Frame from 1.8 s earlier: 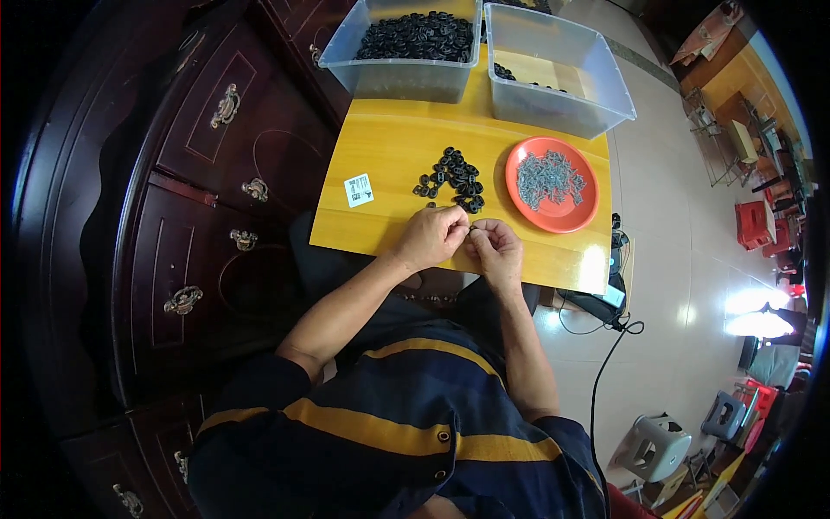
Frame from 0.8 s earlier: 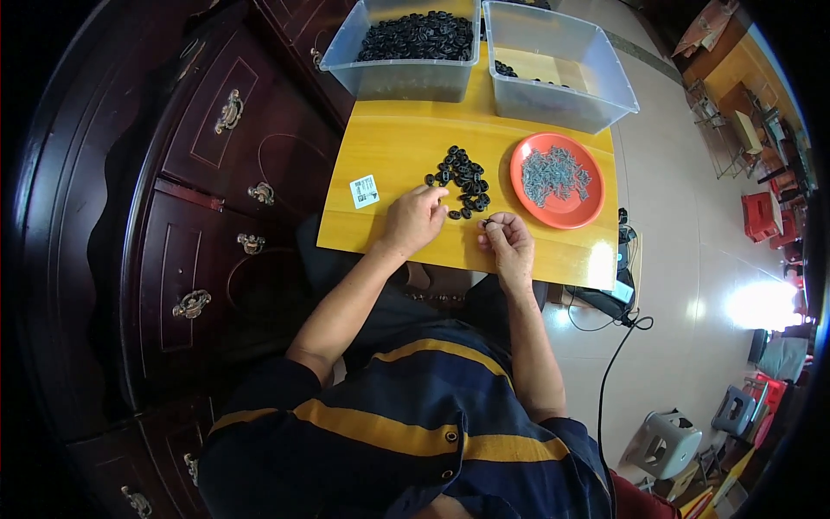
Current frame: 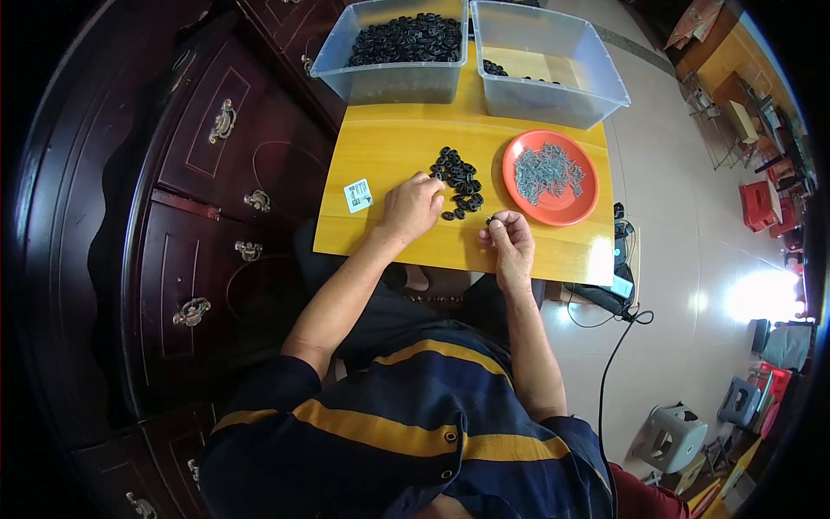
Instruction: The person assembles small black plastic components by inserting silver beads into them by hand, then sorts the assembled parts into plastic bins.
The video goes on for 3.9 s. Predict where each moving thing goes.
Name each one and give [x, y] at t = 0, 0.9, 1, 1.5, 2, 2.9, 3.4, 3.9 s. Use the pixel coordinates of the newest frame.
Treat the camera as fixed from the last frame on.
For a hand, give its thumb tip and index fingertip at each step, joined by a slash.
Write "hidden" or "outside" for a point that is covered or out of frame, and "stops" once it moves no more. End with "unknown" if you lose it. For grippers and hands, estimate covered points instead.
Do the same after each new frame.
small black plastic base piece: [492, 221] [486, 222] [486, 223] [490, 220] [500, 216] [490, 227] [482, 234] [480, 233]
black oval plastic cap: [449, 215] [469, 225] [471, 227] [480, 227] [490, 258] [474, 228] stops
left hand: [440, 196]/[441, 189] [469, 227]/[464, 220] [470, 226]/[466, 220] [476, 233]/[479, 221] [486, 263]/[492, 253] [471, 233]/[473, 221] [466, 230]/[471, 220] [470, 232]/[478, 223]
right hand: [493, 221]/[496, 219] [490, 222]/[491, 220] [490, 223]/[492, 220] [494, 221]/[494, 217] [504, 216]/[506, 212] [496, 228]/[497, 223] [486, 235]/[486, 231] [484, 235]/[484, 231]

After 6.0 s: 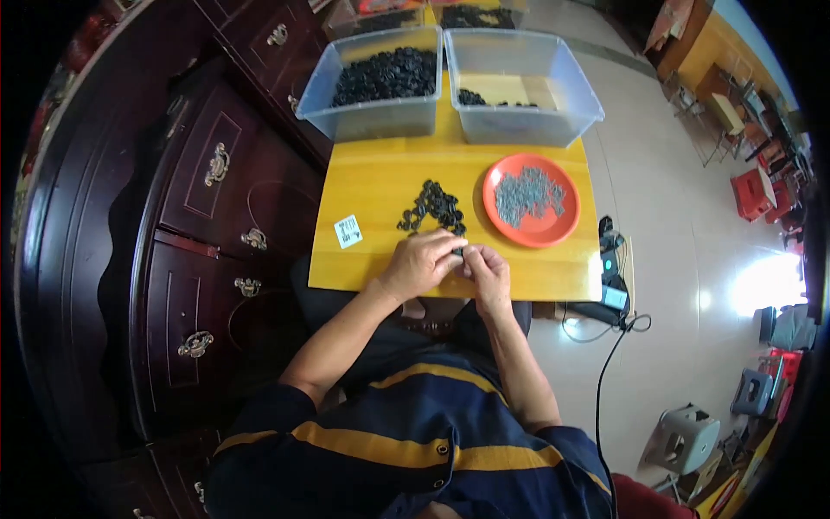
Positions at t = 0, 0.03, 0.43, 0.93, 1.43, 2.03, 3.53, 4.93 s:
small black plastic base piece: hidden hidden hidden hidden hidden hidden [452, 235] [470, 250]
left hand: [458, 259]/[462, 243] [459, 260]/[462, 244] [464, 252]/[465, 233] [461, 248]/[464, 231] [457, 241]/[458, 229] [426, 249]/[432, 242] [449, 242]/[453, 232] [464, 250]/[467, 247]

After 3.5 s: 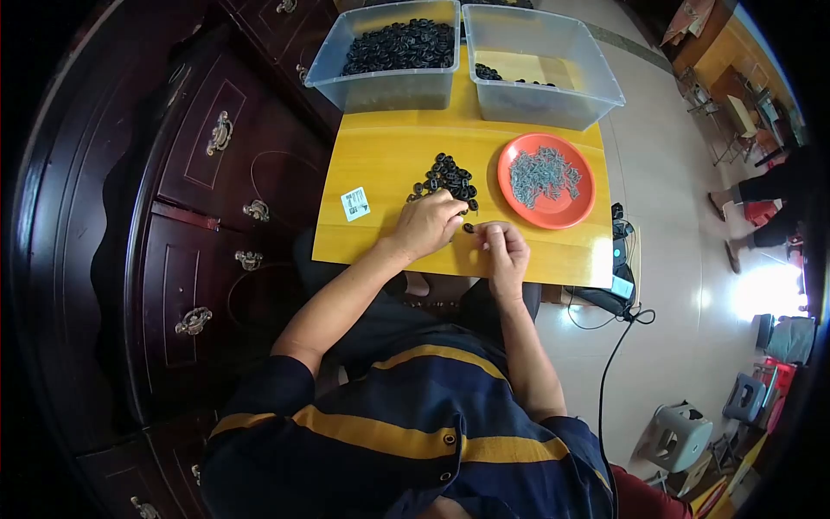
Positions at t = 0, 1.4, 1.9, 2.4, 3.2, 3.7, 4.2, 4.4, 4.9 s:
small black plastic base piece: [463, 213] [481, 229] [499, 229] [497, 227] stops
left hand: [459, 219]/[464, 210] [475, 228]/[479, 225] [464, 224]/[463, 221] [475, 215]/[475, 212] [479, 209]/[477, 206] [482, 219]/[488, 208] [486, 222]/[491, 207] stops
right hand: [493, 226]/[481, 230] [484, 233]/[480, 235] [504, 228]/[502, 231] [501, 228]/[498, 222] [501, 229]/[501, 220] [499, 230]/[498, 225] stops

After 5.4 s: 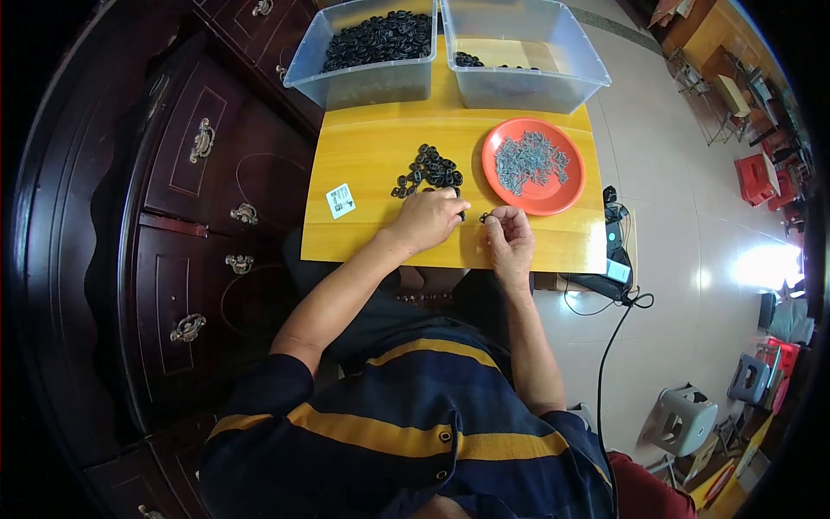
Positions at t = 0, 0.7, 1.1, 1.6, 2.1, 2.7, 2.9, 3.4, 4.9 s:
black oval plastic cap: [462, 215] [463, 209] [468, 212] [476, 218] [483, 211] stops
left hand: [459, 219]/[465, 205] [461, 209]/[464, 205] [465, 208]/[468, 204] [477, 208]/[479, 208] [482, 226]/[488, 195] [483, 219]/[484, 196] [481, 220]/[483, 198] [483, 223]/[486, 201] [482, 215]/[489, 202]

